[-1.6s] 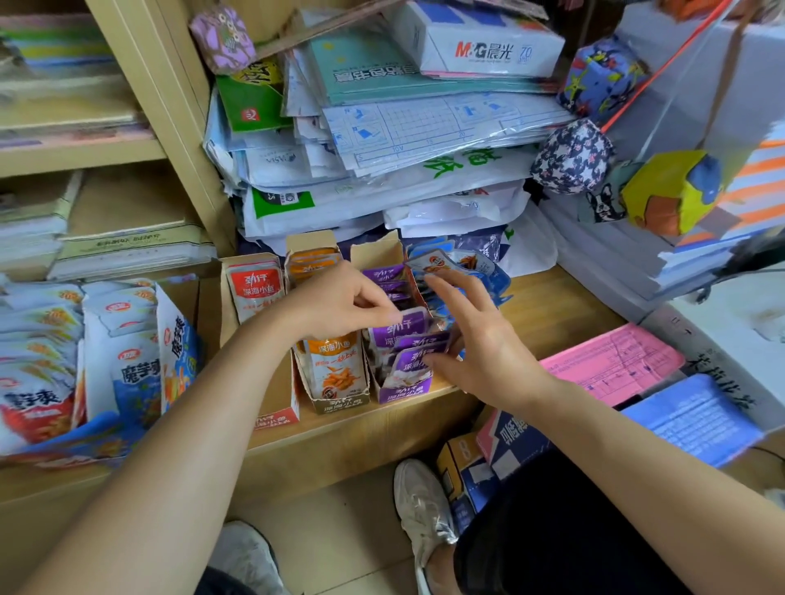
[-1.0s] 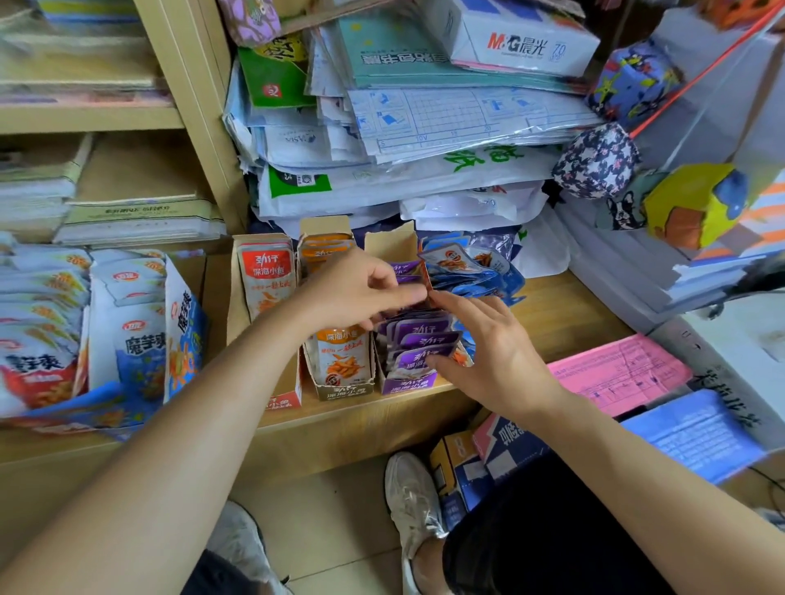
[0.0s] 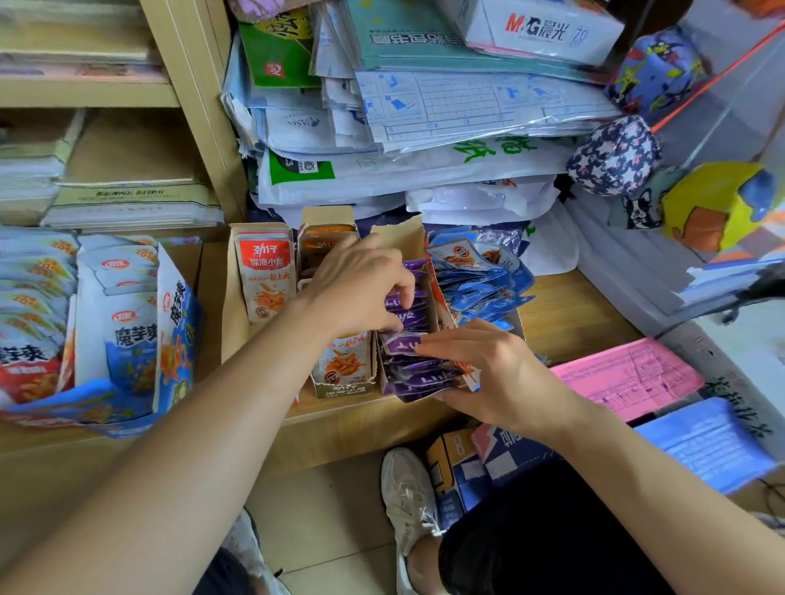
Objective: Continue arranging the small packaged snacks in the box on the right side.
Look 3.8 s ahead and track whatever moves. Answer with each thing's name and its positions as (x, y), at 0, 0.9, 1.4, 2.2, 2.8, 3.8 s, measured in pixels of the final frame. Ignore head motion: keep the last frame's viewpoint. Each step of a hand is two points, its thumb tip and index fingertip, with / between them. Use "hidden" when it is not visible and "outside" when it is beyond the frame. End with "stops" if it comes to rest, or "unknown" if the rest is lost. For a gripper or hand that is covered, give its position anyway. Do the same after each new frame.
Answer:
bunch of purple snack packets: (412, 358) (421, 370) (414, 350) (406, 341) (408, 318) (406, 325)
left hand: (411, 327)/(409, 300) (425, 337)/(417, 282) (395, 293)/(396, 292) (413, 304)/(420, 270) (389, 254)/(377, 219) (383, 274)/(387, 264)
right hand: (436, 395)/(414, 344) (441, 399)/(423, 344) (443, 370)/(430, 338) (427, 372)/(419, 320) (420, 321)/(435, 279) (408, 309)/(439, 273)

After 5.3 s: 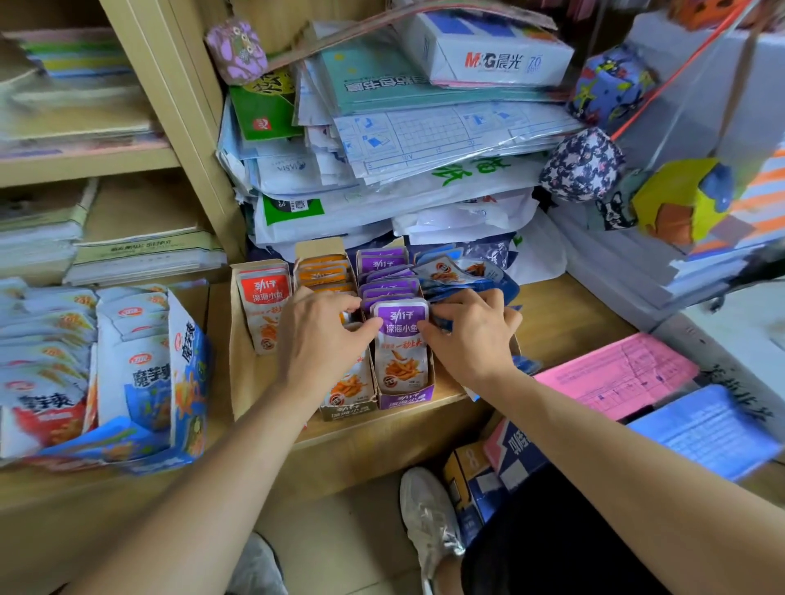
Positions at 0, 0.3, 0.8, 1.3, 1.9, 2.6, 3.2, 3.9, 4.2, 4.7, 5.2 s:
bunch of purple snack packets: (400, 341) (403, 350) (402, 341) (401, 338) (394, 336) (401, 338) (398, 335) (394, 308) stops
purple and white snack packet: hidden hidden hidden hidden (379, 258) (388, 258) (414, 251) (404, 344) (400, 348) (400, 345) (403, 353)
left hand: (380, 314)/(360, 299) (383, 330)/(369, 319) (390, 326)/(364, 307) (389, 320)/(370, 268) (387, 319)/(358, 292) (386, 303)/(379, 309) (370, 301)/(364, 305) (389, 340)/(356, 293) (400, 366)/(399, 318) (406, 371)/(391, 316) (396, 359)/(400, 324)
right hand: (421, 315)/(424, 307) (421, 318)/(421, 289) (417, 323)/(423, 285) (402, 332)/(406, 266) (398, 265)/(389, 249) (397, 260)/(396, 262) (404, 260)/(395, 248) (451, 364)/(431, 352) (445, 380)/(423, 348) (454, 396)/(436, 356) (443, 378)/(421, 333)

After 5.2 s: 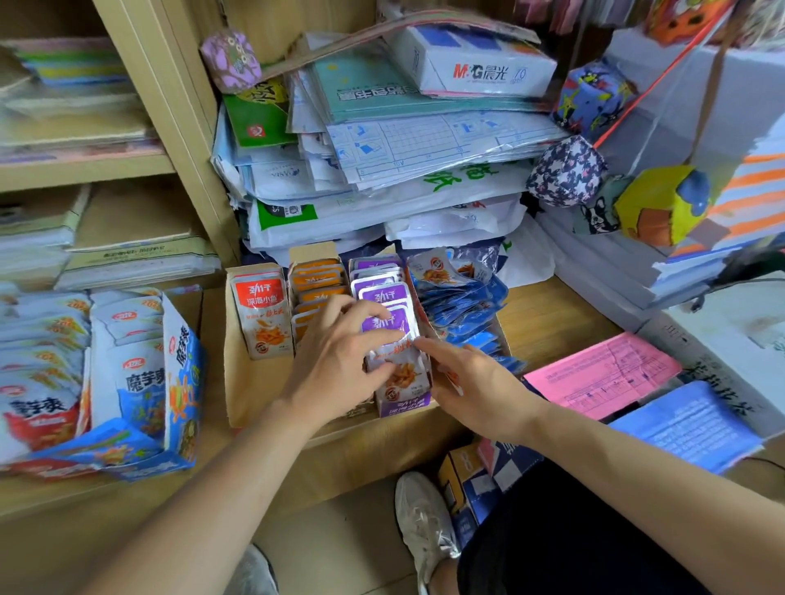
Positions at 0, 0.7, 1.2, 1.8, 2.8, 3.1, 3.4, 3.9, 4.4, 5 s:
bunch of purple snack packets: (386, 309) (385, 317) (387, 316) (387, 317) (387, 325) (391, 336) stops
blue and white snack packet: hidden hidden hidden hidden hidden hidden hidden (470, 265) (470, 265) (483, 274)
left hand: (389, 359)/(392, 324) (392, 350)/(385, 294) (394, 347)/(388, 303) (395, 337)/(376, 302) (394, 338)/(376, 293) (364, 344)/(350, 286) (345, 354)/(340, 321) (388, 418)/(384, 396) (398, 404)/(376, 395) (427, 288)/(404, 237)
right hand: (434, 377)/(413, 334) (436, 373)/(422, 344) (419, 368)/(412, 316) (413, 353)/(408, 304) (387, 345)/(388, 288) (372, 348)/(373, 275) (356, 330)/(366, 258) (405, 364)/(380, 303) (420, 349)/(394, 298) (509, 278)/(511, 267)

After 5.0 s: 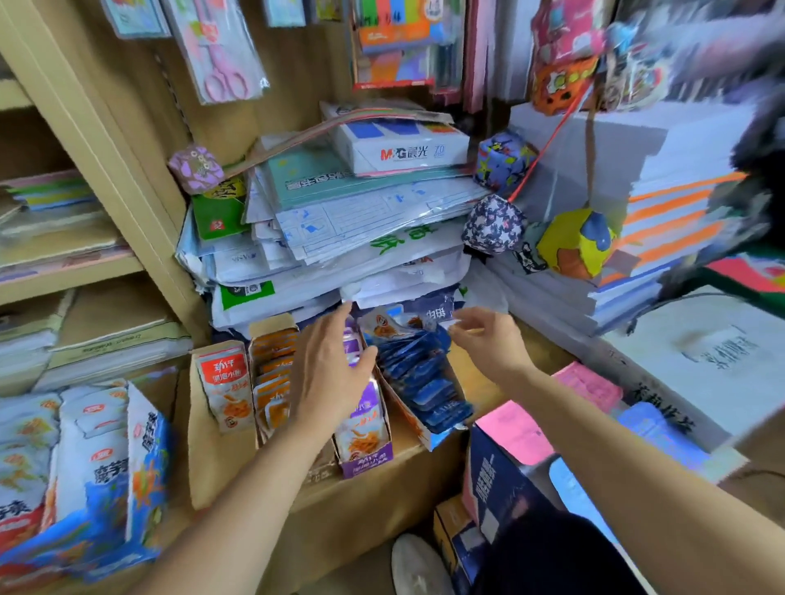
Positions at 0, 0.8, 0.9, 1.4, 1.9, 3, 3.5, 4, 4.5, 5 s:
blue and white snack packet: (384, 325) (375, 314) (368, 311) (352, 304) (337, 289) (351, 292) (355, 282) (389, 311) stops
blue and white snack packet: (429, 324) (451, 309) (450, 311) (467, 300) (406, 313) (401, 316) (441, 293) (451, 312) (468, 303) (460, 291)
left hand: (373, 345)/(348, 302) (367, 311)/(348, 306) (358, 312)/(341, 294) (353, 302)/(357, 293) (329, 286)/(331, 289) (337, 290)/(339, 284) (340, 285)/(336, 267) (386, 310)/(389, 301) (386, 314)/(385, 316) (378, 316)/(383, 320)
right hand: (451, 325)/(455, 314) (467, 294)/(466, 301) (467, 298)/(465, 296) (483, 295)/(479, 287) (427, 304)/(420, 306) (418, 311)/(417, 310) (473, 298)/(467, 302) (474, 323)/(474, 305) (476, 299)/(470, 297) (468, 295)/(460, 291)

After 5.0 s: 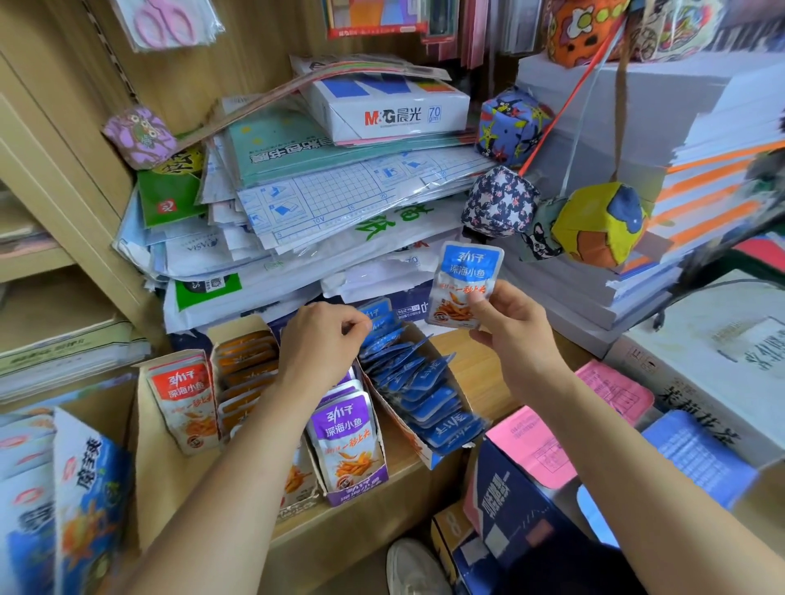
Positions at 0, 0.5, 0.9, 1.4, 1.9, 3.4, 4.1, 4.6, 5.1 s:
blue and white snack packet: (464, 285) (428, 287) (392, 310) (391, 321) (385, 337) (376, 343) stops
box of blue snack packets: (418, 390) (418, 390) (418, 390) (418, 390) (423, 391) (399, 388) stops
left hand: (365, 317)/(371, 321) (362, 321)/(363, 320) (356, 317)/(359, 309) (382, 330)/(380, 296) (386, 344)/(388, 322) (407, 401)/(380, 381) (408, 446)/(400, 400) (386, 399)/(386, 398) (399, 428)/(395, 384)
right hand: (474, 290)/(463, 286) (450, 292)/(435, 289) (413, 305)/(405, 311) (411, 323)/(408, 321) (469, 458)/(454, 424) (434, 442)/(432, 389) (444, 455)/(436, 448) (443, 453)/(436, 444) (439, 450)/(431, 434)

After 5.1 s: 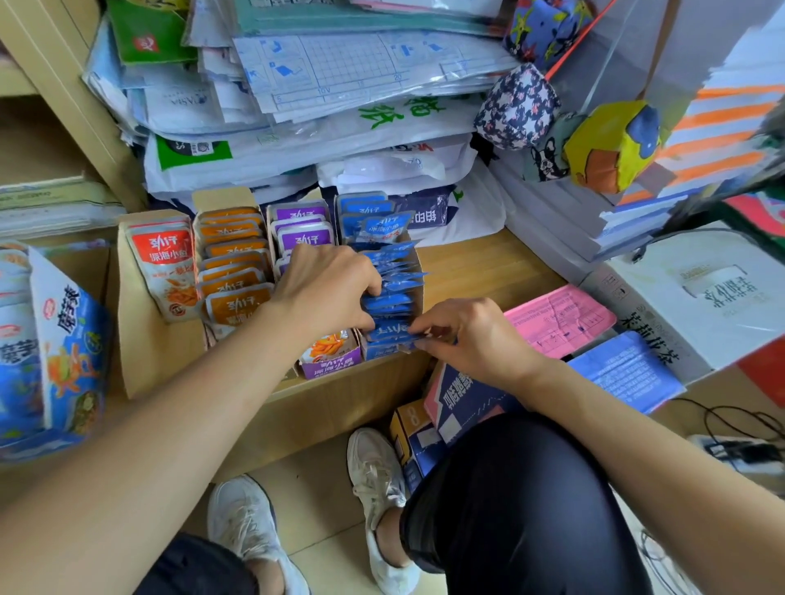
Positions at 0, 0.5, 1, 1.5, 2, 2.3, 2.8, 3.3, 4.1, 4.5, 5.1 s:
left hand: (383, 318)/(383, 279) (366, 287)/(360, 303) (367, 265)/(369, 270) (376, 265)/(380, 259) (398, 255)/(401, 253) (374, 273)/(371, 273) (374, 276)/(382, 264) (380, 277)/(386, 271) (377, 299)/(373, 302) (365, 302)/(375, 272) (378, 285)/(383, 285)
right hand: (418, 340)/(412, 326) (418, 336)/(410, 327) (423, 302)/(423, 281) (412, 316)/(419, 258) (412, 318)/(405, 280) (410, 321)/(405, 282) (410, 323)/(405, 288) (415, 330)/(419, 312) (412, 319)/(412, 297) (430, 298)/(423, 297) (424, 303)/(422, 301)

